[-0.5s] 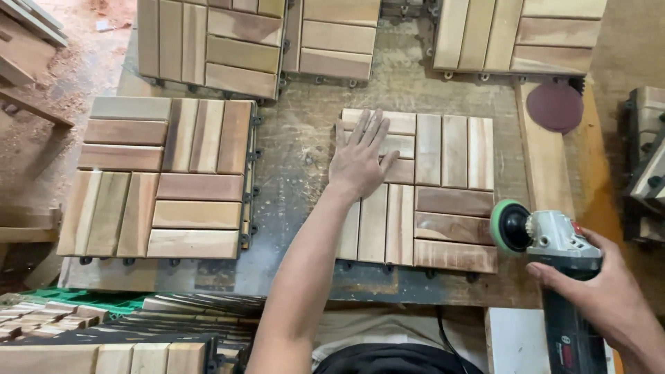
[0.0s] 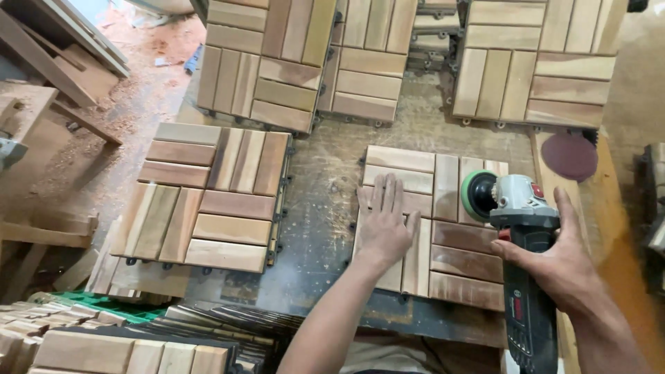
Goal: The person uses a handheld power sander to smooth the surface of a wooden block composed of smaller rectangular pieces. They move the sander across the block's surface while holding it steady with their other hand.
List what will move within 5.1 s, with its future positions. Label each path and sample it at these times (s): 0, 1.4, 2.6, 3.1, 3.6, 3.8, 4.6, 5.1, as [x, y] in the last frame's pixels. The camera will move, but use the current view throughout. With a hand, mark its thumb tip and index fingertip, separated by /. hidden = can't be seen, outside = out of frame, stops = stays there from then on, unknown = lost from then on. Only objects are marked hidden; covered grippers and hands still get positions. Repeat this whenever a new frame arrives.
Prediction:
handheld power sander with round pad: [525, 255] [470, 211] [465, 206] stops
left hand: [419, 212]/[400, 180] [423, 210]/[398, 181] [433, 197]/[416, 183] [434, 197]/[418, 183] [430, 199]/[418, 183] [431, 212]/[419, 182] [407, 203]/[380, 174] [419, 171]/[406, 150]
right hand: [493, 245]/[561, 189] [502, 184]/[459, 184] [496, 181]/[446, 181] [497, 180]/[449, 179] [498, 180]/[450, 185] [500, 182]/[451, 185] [499, 181]/[449, 184] [497, 181]/[447, 181]

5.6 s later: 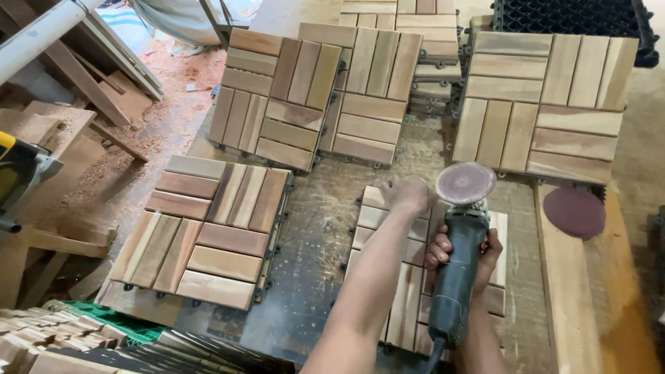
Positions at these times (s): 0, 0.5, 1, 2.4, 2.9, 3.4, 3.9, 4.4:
handheld power sander with round pad: [460, 252] [460, 253] [473, 282] [506, 319] [505, 314] [521, 308] [535, 322] [545, 326]
left hand: [424, 199]/[425, 195] [378, 273]/[356, 245] [385, 267]/[353, 237] [401, 274]/[402, 271] [404, 275]/[405, 271] [429, 315]/[413, 268] [423, 249]/[391, 212] [410, 258]/[383, 219]
right hand: [495, 234]/[445, 227] [494, 235]/[446, 233] [503, 257]/[453, 256] [546, 294]/[485, 288] [545, 294]/[486, 289] [542, 287]/[505, 272] [563, 277]/[531, 280] [551, 281]/[575, 271]

